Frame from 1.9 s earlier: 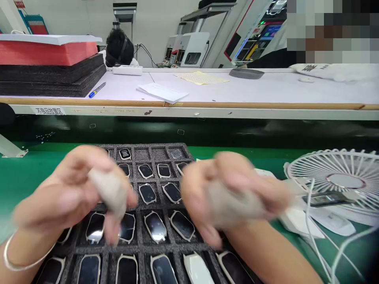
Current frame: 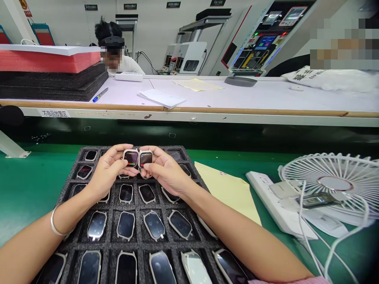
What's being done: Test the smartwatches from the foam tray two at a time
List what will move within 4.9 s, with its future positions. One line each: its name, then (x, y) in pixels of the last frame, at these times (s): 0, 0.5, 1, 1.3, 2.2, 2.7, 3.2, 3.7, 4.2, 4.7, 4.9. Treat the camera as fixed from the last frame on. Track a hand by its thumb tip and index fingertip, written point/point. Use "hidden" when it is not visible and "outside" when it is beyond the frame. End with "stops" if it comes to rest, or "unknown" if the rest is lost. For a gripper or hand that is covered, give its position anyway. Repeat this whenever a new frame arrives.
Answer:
smartwatch with silver case: (131, 158) (129, 152) (128, 63) (129, 25) (129, 35) (130, 81) (131, 151) (132, 159) (138, 149) (142, 154) (142, 154)
smartwatch with silver case: (146, 159) (144, 153) (161, 71) (172, 21) (166, 30) (159, 80) (145, 153) (149, 157) (168, 138) (159, 154) (158, 155)
left hand: (130, 160)/(131, 147) (130, 156)/(131, 139) (141, 75)/(129, 23) (142, 35)/outside (146, 37)/outside (147, 85)/(133, 50) (135, 156)/(134, 141) (140, 160)/(136, 153) (143, 159)/(140, 145) (147, 156)/(144, 141) (157, 159)/(159, 150)
right hand: (143, 166)/(140, 151) (145, 153)/(140, 144) (176, 34)/(163, 39) (176, 32)/outside (170, 41)/outside (161, 91)/(156, 54) (147, 161)/(142, 145) (148, 157)/(144, 150) (162, 148)/(165, 133) (152, 157)/(151, 139) (102, 216)/(78, 196)

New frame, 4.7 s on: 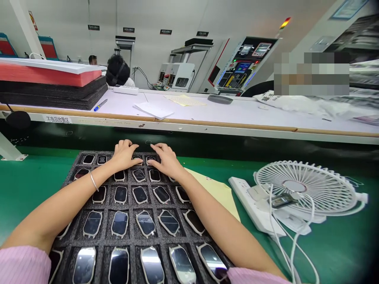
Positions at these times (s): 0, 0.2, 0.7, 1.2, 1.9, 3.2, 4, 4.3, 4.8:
smartwatch with silver case: (81, 174) (81, 174) (81, 174) (81, 174) (83, 173) (115, 164) stops
smartwatch with silver case: (100, 176) (100, 176) (100, 176) (100, 176) (98, 176) (124, 165) stops
left hand: (141, 161)/(139, 147) (150, 164)/(152, 156) (112, 163)/(110, 165) (84, 172)/(80, 168) (85, 174)/(85, 173) (121, 166)/(119, 157) stops
right hand: (146, 161)/(145, 146) (100, 211)/(80, 191) (134, 157)/(124, 148) (145, 158)/(133, 160) (103, 171)/(106, 170) (129, 170)/(124, 159) (132, 169)/(124, 159) stops

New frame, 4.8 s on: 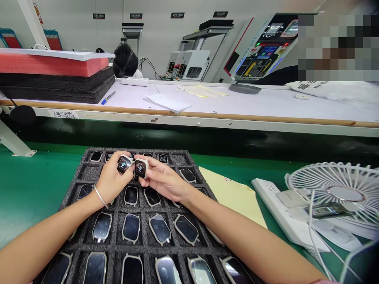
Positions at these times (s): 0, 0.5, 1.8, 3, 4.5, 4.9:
smartwatch with silver case: (124, 164) (124, 164) (124, 164) (127, 162) (131, 165) (133, 168)
smartwatch with silver case: (140, 169) (140, 170) (139, 169) (146, 163) (146, 164) (148, 167)
left hand: (132, 167)/(130, 156) (132, 167)/(130, 156) (133, 166)/(131, 157) (125, 152)/(129, 151) (137, 166)/(133, 157) (133, 160)/(134, 158)
right hand: (145, 172)/(136, 158) (145, 173)/(135, 159) (145, 172)/(135, 158) (149, 158)/(144, 153) (144, 171)/(142, 157) (147, 159)/(144, 158)

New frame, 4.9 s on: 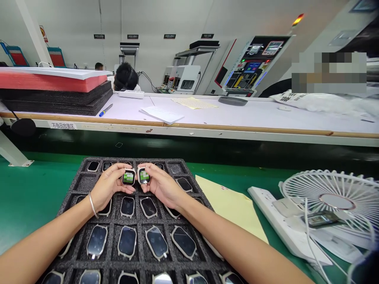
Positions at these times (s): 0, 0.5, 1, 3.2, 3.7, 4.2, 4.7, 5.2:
smartwatch with silver case: (129, 177) (129, 176) (127, 176) hidden (109, 158) (122, 169) (128, 171) (128, 171)
smartwatch with silver case: (144, 176) (143, 175) (143, 174) (143, 173) (151, 233) (162, 240) (147, 170) (147, 171)
right hand: (143, 168)/(139, 167) (140, 175)/(139, 168) (141, 178)/(138, 168) (144, 180)/(139, 165) (152, 254)/(134, 213) (166, 252)/(154, 206) (146, 175)/(145, 162) (147, 174)/(143, 162)

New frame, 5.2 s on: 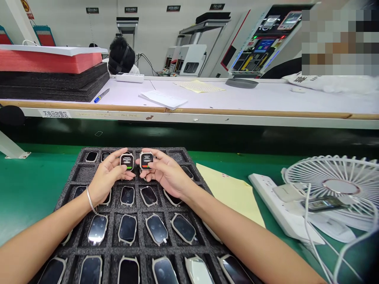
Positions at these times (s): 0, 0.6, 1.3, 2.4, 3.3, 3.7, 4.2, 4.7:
smartwatch with silver case: (127, 162) (127, 162) (125, 161) (125, 160) (129, 164) (129, 165) (129, 159) (134, 39)
smartwatch with silver case: (147, 161) (147, 161) (145, 161) (144, 161) (146, 163) (146, 163) (146, 158) (162, 51)
left hand: (130, 165)/(127, 149) (131, 167)/(128, 150) (129, 166)/(126, 149) (130, 169)/(126, 150) (131, 169)/(130, 154) (130, 166)/(130, 154) (128, 160)/(130, 146) (140, 59)/(136, 14)
right hand: (147, 164)/(143, 152) (146, 162)/(143, 151) (146, 170)/(143, 153) (148, 173)/(142, 153) (144, 169)/(143, 154) (142, 168)/(142, 155) (147, 153)/(143, 148) (170, 25)/(162, 27)

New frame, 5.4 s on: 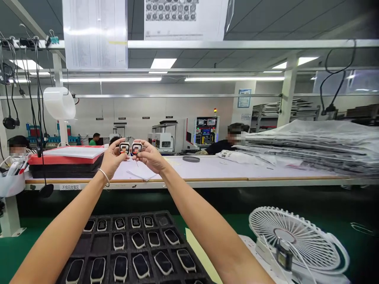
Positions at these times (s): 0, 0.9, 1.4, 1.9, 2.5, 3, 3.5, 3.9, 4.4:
smartwatch with silver case: (124, 148) (123, 170) (117, 244) (120, 244) (118, 241) (120, 243) (119, 244) (118, 248) (91, 227)
smartwatch with silver case: (137, 148) (136, 170) (132, 242) (135, 240) (135, 240) (135, 241) (135, 242) (136, 241) (154, 216)
left hand: (129, 154)/(125, 139) (129, 178)/(124, 161) (123, 247)/(120, 231) (122, 242)/(123, 231) (120, 246)/(118, 230) (120, 244)/(120, 231) (120, 241)/(120, 232) (123, 248)/(121, 236) (95, 238)/(94, 220)
right hand: (137, 155)/(135, 142) (137, 179)/(134, 163) (131, 245)/(126, 232) (132, 240)/(130, 231) (136, 246)/(132, 232) (136, 252)/(131, 233) (135, 248)/(132, 233) (135, 242)/(132, 233) (152, 226)/(150, 212)

